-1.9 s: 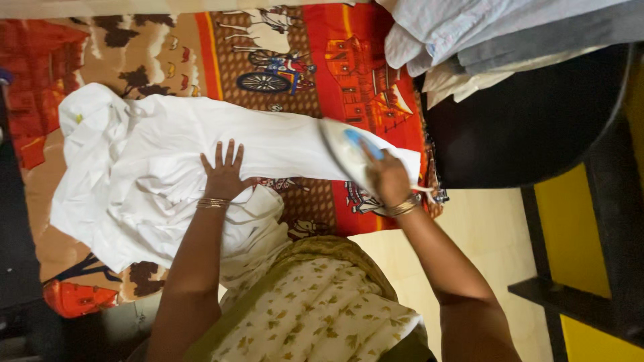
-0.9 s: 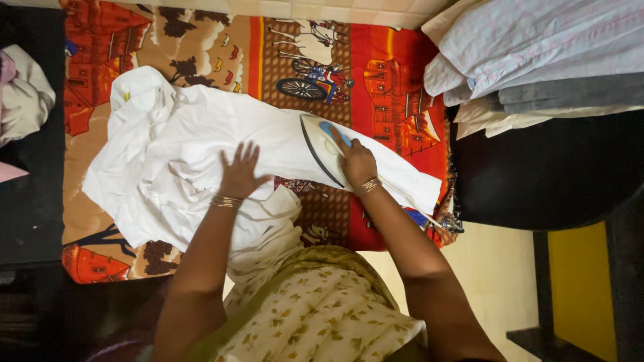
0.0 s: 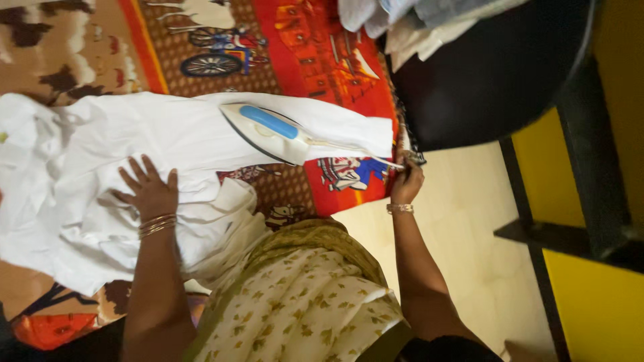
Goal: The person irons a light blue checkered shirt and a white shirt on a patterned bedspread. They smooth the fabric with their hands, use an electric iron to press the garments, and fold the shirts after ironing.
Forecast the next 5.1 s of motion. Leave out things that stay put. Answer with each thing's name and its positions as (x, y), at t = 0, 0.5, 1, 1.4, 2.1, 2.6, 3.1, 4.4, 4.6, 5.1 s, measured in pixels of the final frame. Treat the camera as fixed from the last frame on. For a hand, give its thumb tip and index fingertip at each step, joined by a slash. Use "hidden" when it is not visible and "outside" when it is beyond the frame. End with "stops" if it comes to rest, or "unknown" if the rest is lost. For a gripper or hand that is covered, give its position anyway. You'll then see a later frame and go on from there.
white and blue electric iron: (268, 132) (268, 132) (268, 132) (268, 132) (268, 132) (260, 132) (220, 130) (264, 138) (322, 116) (315, 129)
left hand: (175, 172)/(142, 157) (174, 172)/(140, 158) (172, 173)/(138, 158) (173, 173)/(140, 159) (176, 171)/(142, 157) (174, 173)/(139, 156) (180, 183)/(134, 169) (184, 184)/(138, 167) (185, 181)/(140, 164) (184, 180)/(140, 161)
right hand: (404, 170)/(403, 158) (425, 147)/(415, 153) (440, 145)/(430, 149) (449, 143)/(443, 142) (431, 155)/(441, 159) (284, 139)/(291, 112) (235, 136)/(214, 112) (285, 136)/(261, 114) (328, 118)/(322, 89) (332, 130)/(322, 105)

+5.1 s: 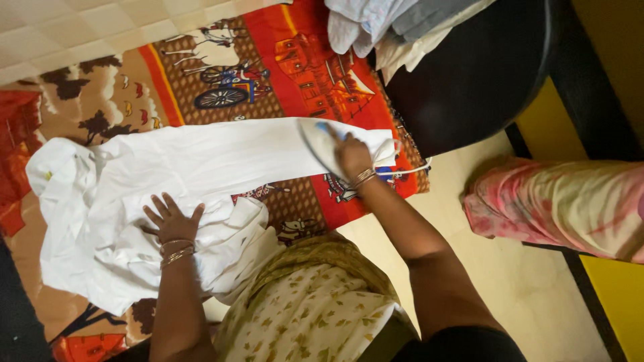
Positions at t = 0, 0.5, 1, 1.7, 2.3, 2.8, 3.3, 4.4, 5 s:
white and blue electric iron: (324, 146) (268, 171) (271, 161) (298, 173) (307, 173) (322, 141) (245, 166) (285, 145) (337, 73)
left hand: (204, 207)/(163, 193) (217, 198)/(188, 177) (233, 201)/(208, 178) (236, 200)/(209, 179) (236, 199)/(209, 178) (236, 200)/(210, 178) (235, 201)/(204, 180) stops
right hand: (341, 146)/(328, 123) (276, 182)/(260, 159) (292, 161)/(265, 145) (316, 173)/(297, 156) (324, 175)/(309, 152) (337, 139)/(331, 110) (269, 159)/(242, 146) (308, 141)/(289, 121) (308, 139)/(308, 117)

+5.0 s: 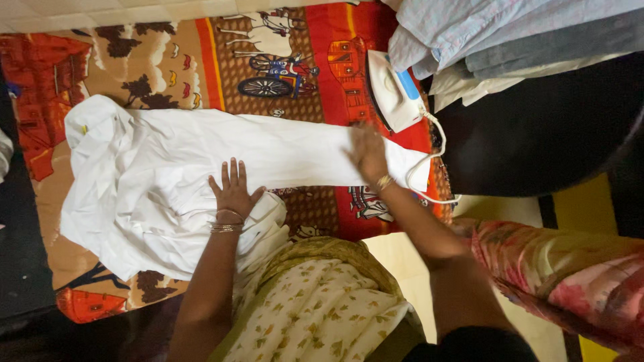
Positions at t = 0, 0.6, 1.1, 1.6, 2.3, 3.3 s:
white long-sleeved shirt: (191, 176) (212, 174) (215, 175) (178, 200) (189, 183) (204, 196)
left hand: (265, 190)/(240, 162) (281, 255)/(269, 220) (233, 247)/(232, 228) (57, 291)/(27, 285) (225, 210)/(212, 191) (230, 214)/(225, 196)
right hand: (349, 147)/(354, 125) (384, 166)/(405, 150) (333, 196)/(341, 170) (332, 193)/(340, 170) (354, 173)/(358, 153) (328, 118)/(318, 110)

